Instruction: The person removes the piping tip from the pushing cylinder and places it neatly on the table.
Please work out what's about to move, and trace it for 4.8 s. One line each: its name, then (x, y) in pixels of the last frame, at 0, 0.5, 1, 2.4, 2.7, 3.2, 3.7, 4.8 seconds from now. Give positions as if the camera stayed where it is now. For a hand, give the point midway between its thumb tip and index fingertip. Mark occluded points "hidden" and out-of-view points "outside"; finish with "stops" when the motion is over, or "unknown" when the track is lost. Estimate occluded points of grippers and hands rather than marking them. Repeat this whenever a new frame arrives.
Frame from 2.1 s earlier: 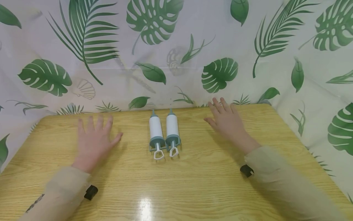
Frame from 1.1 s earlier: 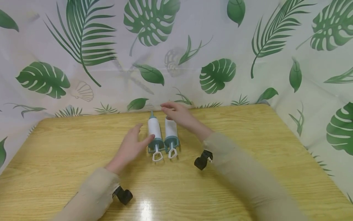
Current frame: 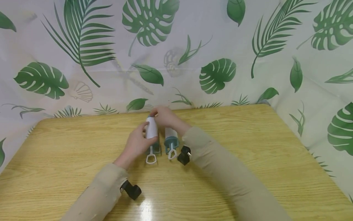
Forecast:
white icing syringe cylinder: (152, 131) (148, 129) (151, 131) (163, 149) (165, 155) (165, 163) (165, 163) (164, 165)
teal piping tip: hidden (151, 105) (158, 104) (195, 138) (195, 144) (196, 156) (198, 158) hidden
teal screw ring: hidden (149, 112) (155, 113) (183, 142) (186, 151) (186, 159) (187, 160) (185, 162)
left hand: (160, 128) (154, 126) (158, 128) (168, 148) (170, 154) (170, 161) stops
right hand: (160, 117) (160, 108) (158, 113) (188, 138) (190, 146) (189, 154) stops

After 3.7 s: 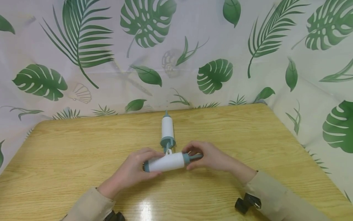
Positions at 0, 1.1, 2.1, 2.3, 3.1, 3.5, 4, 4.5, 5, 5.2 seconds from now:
white icing syringe cylinder: (164, 163) (163, 165) (162, 166) (162, 165) (162, 166) (159, 166) (157, 167) stops
left hand: (170, 161) (168, 162) (167, 163) (167, 163) (167, 164) (165, 163) (163, 164) (163, 162) (180, 158) (188, 157)

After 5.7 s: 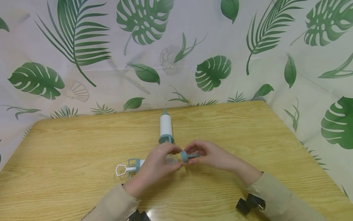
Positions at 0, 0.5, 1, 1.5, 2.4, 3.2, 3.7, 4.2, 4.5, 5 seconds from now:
teal piping tip: (193, 156) (190, 156) (189, 156) (192, 154) (191, 160) (192, 165) stops
teal screw ring: (184, 157) (182, 157) (183, 157) (186, 155) (205, 156) (207, 161) stops
left hand: (188, 154) (186, 154) (188, 154) (189, 152) (191, 156) (191, 161) (191, 162) (191, 153) (179, 136) (171, 128)
right hand: (191, 152) (196, 151) (194, 151) (191, 151) (207, 153) (208, 158) (209, 159) (208, 158) (203, 147) (178, 113)

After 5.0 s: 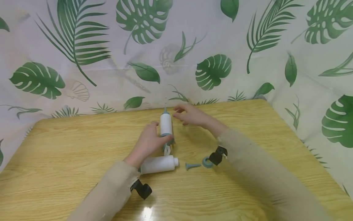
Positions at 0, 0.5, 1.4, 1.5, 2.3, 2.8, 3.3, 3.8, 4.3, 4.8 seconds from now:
white icing syringe cylinder: (166, 126) (166, 126) (169, 120) (168, 120) (163, 126) (160, 128) stops
teal piping tip: (165, 109) hidden hidden hidden (189, 115) (188, 118) (188, 120) (187, 123) hidden hidden
teal screw ring: (165, 113) hidden hidden hidden (180, 119) (177, 124) (179, 124) (179, 125) (178, 127) (178, 128)
left hand: (172, 127) (173, 127) (172, 126) (170, 127) (163, 128) stops
right hand: (179, 112) (168, 110) (180, 104) (180, 105) (184, 116) (181, 122) (181, 122) (182, 123) stops

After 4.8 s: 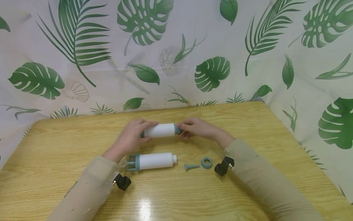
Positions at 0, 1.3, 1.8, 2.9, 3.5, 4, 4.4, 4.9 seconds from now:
teal screw ring: (177, 129) (177, 129) (179, 130) (183, 133) (183, 134) (178, 133) (177, 132) (174, 131)
left hand: (163, 130) (162, 130) (161, 130) (159, 133) (164, 130) (182, 131) (182, 130) (179, 129)
right hand: (183, 126) (183, 129) (184, 129) (187, 131) (188, 132) (184, 131) (182, 130) (187, 130)

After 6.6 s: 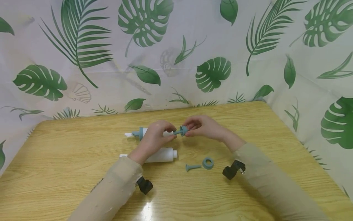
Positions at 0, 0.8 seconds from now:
teal piping tip: (178, 132) (186, 136)
teal screw ring: (184, 130) (201, 133)
right hand: (189, 129) (204, 131)

